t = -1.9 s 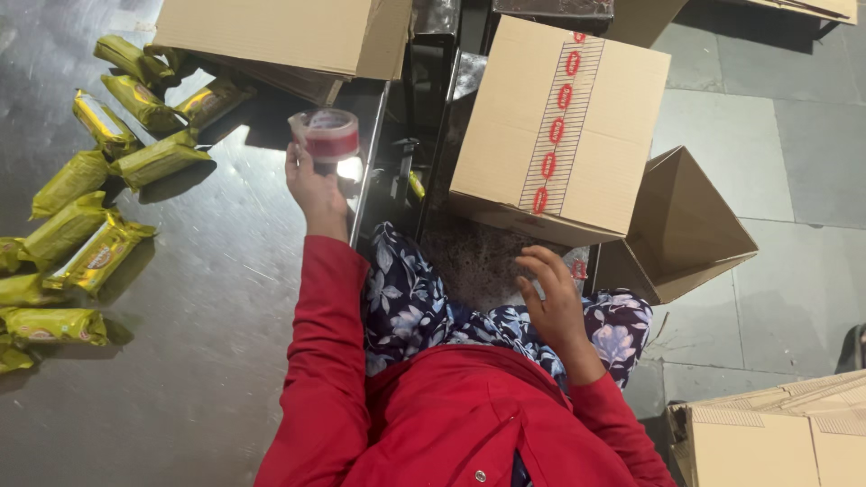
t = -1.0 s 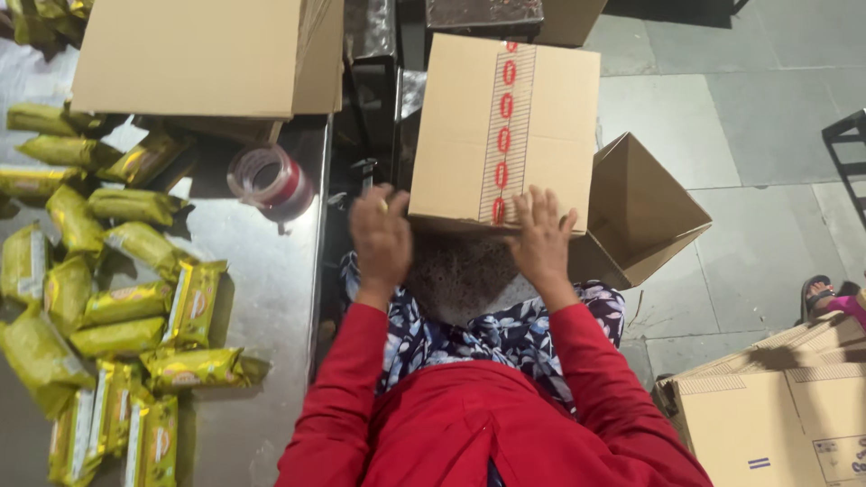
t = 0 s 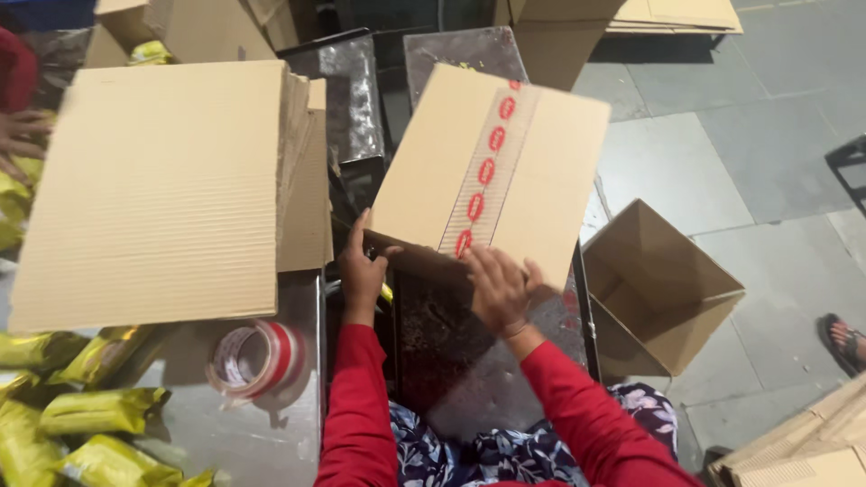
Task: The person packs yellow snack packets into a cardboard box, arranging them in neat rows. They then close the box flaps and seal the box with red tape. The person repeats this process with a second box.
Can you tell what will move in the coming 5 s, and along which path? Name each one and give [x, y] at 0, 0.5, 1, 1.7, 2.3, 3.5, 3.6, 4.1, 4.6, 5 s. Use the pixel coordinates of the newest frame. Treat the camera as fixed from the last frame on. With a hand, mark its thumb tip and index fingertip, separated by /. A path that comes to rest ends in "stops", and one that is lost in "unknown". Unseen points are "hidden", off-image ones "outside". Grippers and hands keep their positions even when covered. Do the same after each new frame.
taped cardboard box: [490, 176] [502, 128] [497, 131] [487, 116] stops
open cardboard box: [656, 291] [656, 291] [656, 291] [648, 247] [674, 263] [675, 420] [651, 403] [495, 317] [498, 311] [504, 306]
left hand: [401, 249]/[369, 209] [420, 226]/[415, 191] [415, 249]/[406, 226] [405, 371]/[405, 360] [377, 386]/[381, 375] [446, 280]/[417, 233] [432, 274]/[405, 239] [308, 374]/[295, 364] [410, 362]/[362, 307] [381, 371]/[371, 316]
right hand: [478, 267]/[470, 247] [538, 213]/[521, 197] [525, 222]/[517, 208] [602, 300]/[624, 270] [677, 292]/[672, 292] outside outside [674, 369]/[720, 306] [600, 339]/[618, 276] [685, 323]/[682, 278]

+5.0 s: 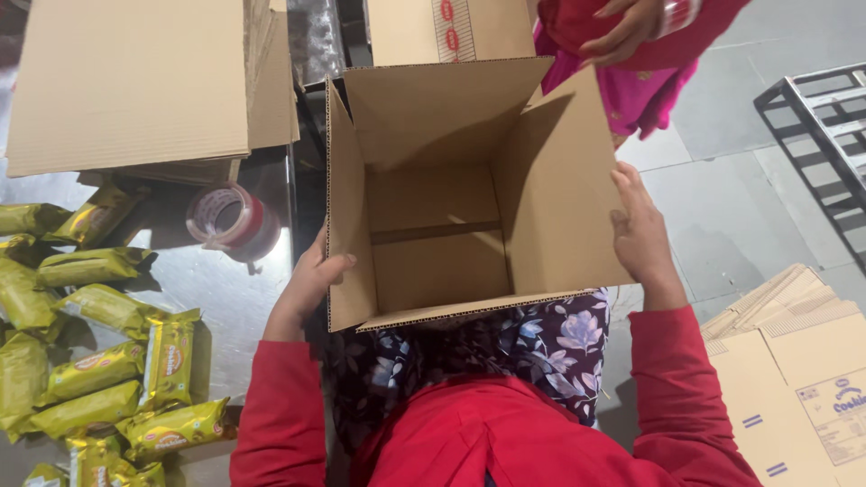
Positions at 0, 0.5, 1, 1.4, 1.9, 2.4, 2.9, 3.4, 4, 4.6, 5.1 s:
open cardboard box: [460, 196] [432, 197] [428, 199] [432, 234] [445, 231] [466, 221] [460, 221] [444, 221] [442, 185] [439, 190] [445, 167]
left hand: [348, 260]/[340, 218] [340, 259]/[328, 211] [350, 259]/[328, 203] [354, 319]/[340, 257] [297, 306]/[313, 300] [356, 276]/[360, 256] [392, 285]/[360, 254] [369, 274]/[362, 226] [361, 232]/[352, 188] [413, 250]/[410, 205] [399, 264]/[406, 267]
right hand: [619, 219]/[617, 176] [507, 245]/[502, 249] [512, 240]/[532, 202] [526, 252]/[539, 212] [538, 256]/[552, 221] [544, 259]/[561, 227] [537, 260]/[558, 222] [500, 335]/[472, 286] [498, 285]/[453, 273] [479, 319]/[462, 303] [481, 268]/[487, 246]

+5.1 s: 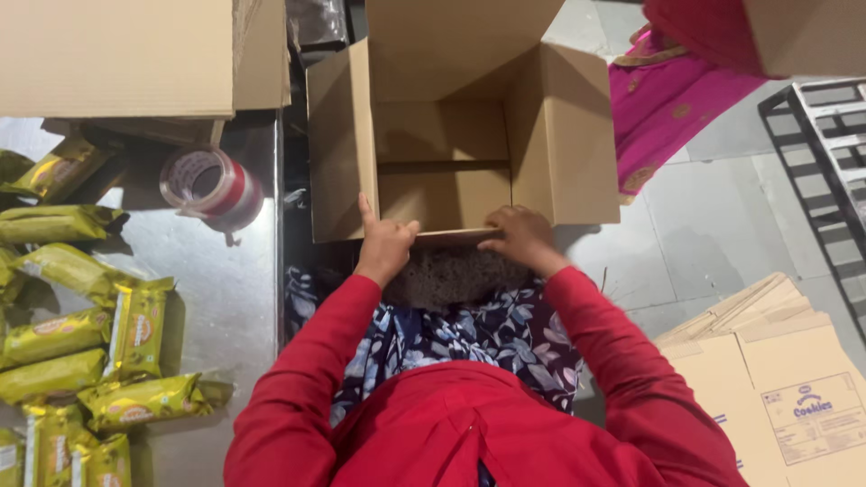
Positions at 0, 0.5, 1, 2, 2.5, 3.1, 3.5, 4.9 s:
open cardboard box: [457, 138] [452, 172] [461, 181] [461, 189] stops
row of yellow snack packets: [101, 409] [101, 409] [101, 409] [6, 454] outside [4, 471] [25, 469] [97, 427]
left hand: [400, 236]/[407, 239] [404, 279]/[417, 270] [407, 292]/[407, 257] [110, 428]/outside [90, 416]/[1, 429] [164, 450]/[68, 431] [190, 455]/[86, 430] [194, 443]/[93, 407]
right hand: [484, 247]/[492, 225] [542, 237]/[550, 212] [541, 247]/[552, 218] [252, 377]/[200, 341] [145, 381]/[96, 335] [144, 387]/[84, 340] [133, 339]/[92, 293] [210, 406]/[111, 356]

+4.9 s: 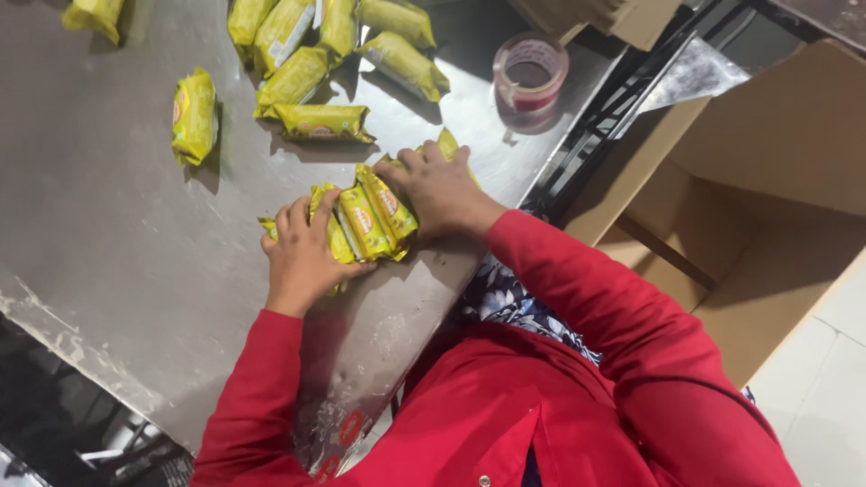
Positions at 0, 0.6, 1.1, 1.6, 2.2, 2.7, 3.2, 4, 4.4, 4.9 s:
row of yellow snack packets: [368, 214] [616, 194] [649, 265] [626, 275] [621, 271] [656, 282] stops
row of yellow snack packets: [332, 57] [332, 57] [332, 57] [332, 57] [332, 57] [338, 35] [400, 181] [405, 238] [398, 255] [413, 247]
left hand: [371, 270]/[334, 192] [553, 235]/[604, 161] [598, 285]/[642, 237] [577, 283]/[620, 245] [506, 125]/[530, 87] [374, 2]/outside [431, 175]/[419, 131] [389, 259]/[363, 222] [394, 263]/[367, 218] [397, 262]/[364, 228]
right hand: [409, 254]/[376, 165] [623, 242]/[668, 174] [639, 314]/[683, 252] [622, 319]/[637, 269] [649, 284]/[668, 253] [632, 268]/[642, 231] [442, 206]/[433, 156] [474, 180]/[467, 146] [407, 194]/[402, 148] [487, 158]/[498, 117]

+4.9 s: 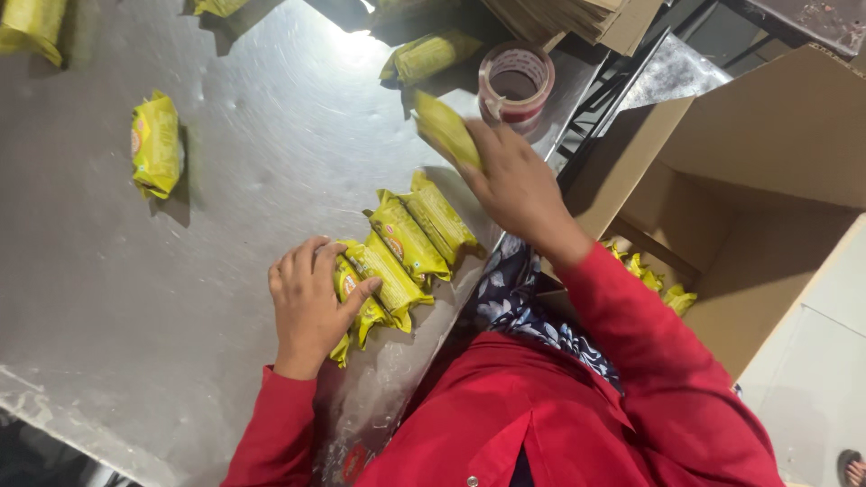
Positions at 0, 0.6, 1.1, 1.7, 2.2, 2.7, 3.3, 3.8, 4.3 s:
row of yellow snack packets: [390, 264] [389, 243] [385, 233] [379, 221] [481, 212] [742, 215] [659, 233] stops
left hand: [375, 280]/[340, 247] [406, 320]/[362, 233] [389, 306]/[347, 212] [381, 287]/[344, 198] [449, 258]/[450, 182] [658, 228]/[743, 174] [605, 249]/[643, 205] [645, 237]/[656, 203] [643, 238]/[657, 200]
right hand: [460, 168]/[469, 125] [445, 286]/[392, 198] [444, 281]/[396, 178] [442, 271]/[381, 172] [515, 259]/[518, 167] [704, 266]/[777, 201] [639, 268]/[686, 218] [658, 235]/[688, 218] [657, 236]/[679, 230]

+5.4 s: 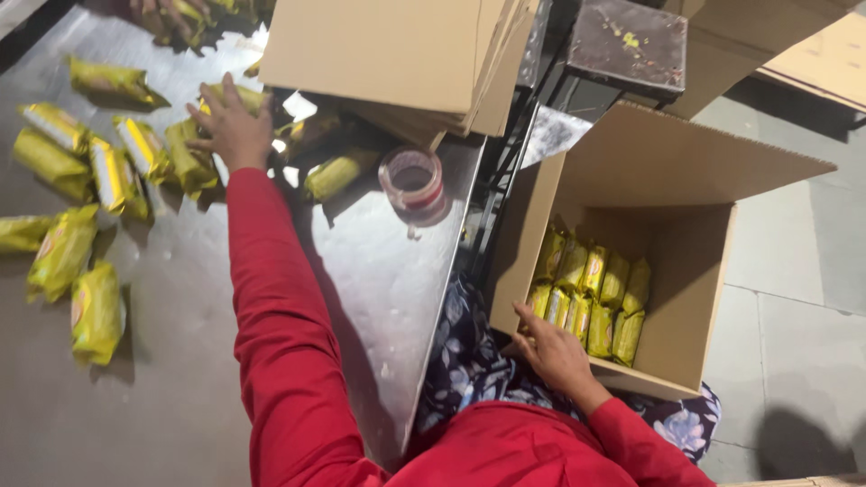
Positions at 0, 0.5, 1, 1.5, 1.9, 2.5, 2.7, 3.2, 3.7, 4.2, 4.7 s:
row of yellow snack packets: [277, 135] [295, 150] [316, 273] [335, 303] [334, 304] [333, 312] [326, 316] [313, 318] [311, 310] [316, 311] [317, 326]
yellow snack packet: [96, 313] [96, 313] [96, 313] [96, 313] [170, 325] [268, 354] [268, 354] [267, 347] [268, 340] [275, 339] [280, 357]
left hand: [272, 97]/[229, 73] [312, 150]/[305, 129] [343, 299]/[311, 259] [336, 319]/[283, 276] [188, 340]/[156, 311] [123, 265]/[67, 239] [108, 293]/[69, 265] [285, 379]/[224, 346] [312, 375]/[272, 289] [327, 376]/[281, 291] [320, 379]/[275, 311]
right hand: [516, 337]/[519, 303] [483, 298]/[492, 259] [357, 298]/[364, 266] [363, 320]/[354, 281] [366, 318]/[355, 280] [370, 316]/[359, 280] [366, 318]/[354, 282] [366, 327]/[359, 274] [370, 334]/[323, 271] [381, 343]/[315, 267] [362, 345]/[325, 285]

